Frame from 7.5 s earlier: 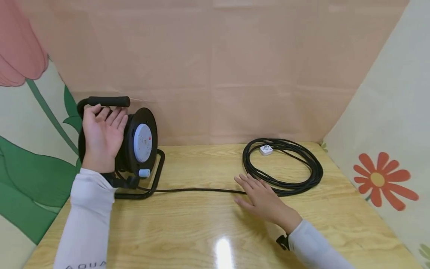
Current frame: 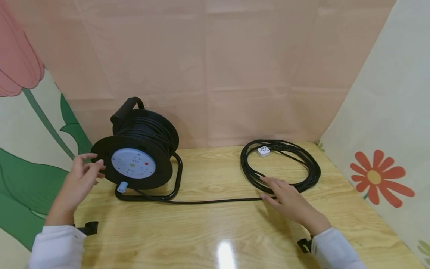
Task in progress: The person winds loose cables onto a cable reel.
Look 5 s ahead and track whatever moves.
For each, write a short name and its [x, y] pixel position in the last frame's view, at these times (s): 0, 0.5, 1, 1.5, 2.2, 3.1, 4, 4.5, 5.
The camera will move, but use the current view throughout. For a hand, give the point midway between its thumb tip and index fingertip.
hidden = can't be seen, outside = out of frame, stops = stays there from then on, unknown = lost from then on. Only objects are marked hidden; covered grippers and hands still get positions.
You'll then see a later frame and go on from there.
left hand: [110, 157] [132, 183] [138, 189] [140, 189] [143, 189] [143, 189] [141, 188] [135, 184] [127, 181]
right hand: [272, 186] [270, 188] [256, 192] [240, 198] [245, 191] [262, 195] [265, 189] [267, 184] [268, 175]

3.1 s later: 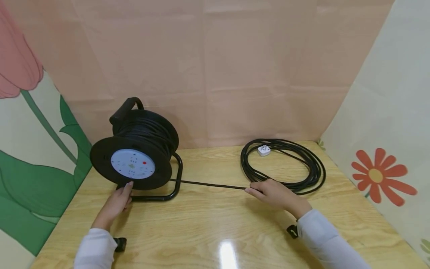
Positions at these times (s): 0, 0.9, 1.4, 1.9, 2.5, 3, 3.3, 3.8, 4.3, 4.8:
left hand: [143, 190] [141, 189] [135, 185] [127, 182] [110, 173] [106, 168] [106, 164] [107, 160] [107, 154] [112, 146]
right hand: [263, 195] [265, 188] [268, 183] [269, 174] [262, 172] [259, 172] [259, 171] [256, 169] [247, 172] [238, 170]

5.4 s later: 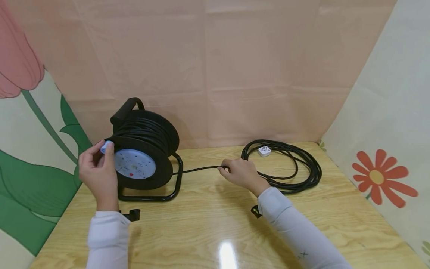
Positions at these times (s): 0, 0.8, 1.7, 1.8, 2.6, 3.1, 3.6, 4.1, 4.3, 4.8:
left hand: [119, 142] [141, 143] [170, 158] [172, 159] [178, 171] [179, 177] [177, 184] [174, 187] [172, 189] [169, 191]
right hand: [231, 169] [216, 172] [200, 174] [199, 174] [195, 174] [199, 179] [237, 171] [249, 171] [265, 165] [281, 162]

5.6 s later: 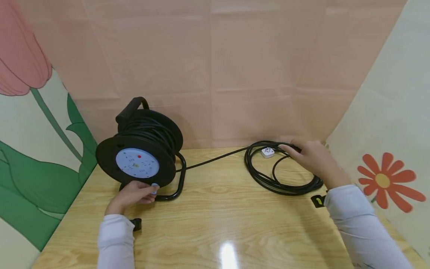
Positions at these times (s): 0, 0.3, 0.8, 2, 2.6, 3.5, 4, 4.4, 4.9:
left hand: [168, 192] [165, 191] [157, 191] [139, 186] [133, 181] [120, 171] [115, 166] [110, 160] [110, 154]
right hand: [297, 152] [296, 155] [290, 152] [280, 157] [278, 158] [270, 163] [263, 163] stops

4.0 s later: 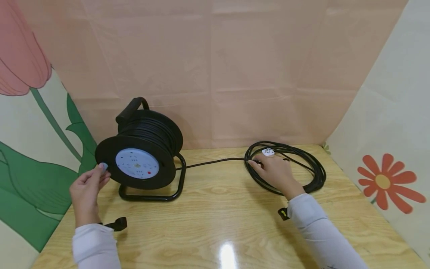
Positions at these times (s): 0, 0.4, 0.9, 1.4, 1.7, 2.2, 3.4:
left hand: [115, 166] [110, 160] [110, 154] [112, 148] [112, 146] [124, 141] unknown
right hand: [263, 164] [258, 166] [261, 164] [259, 161] [257, 158] [247, 155] unknown

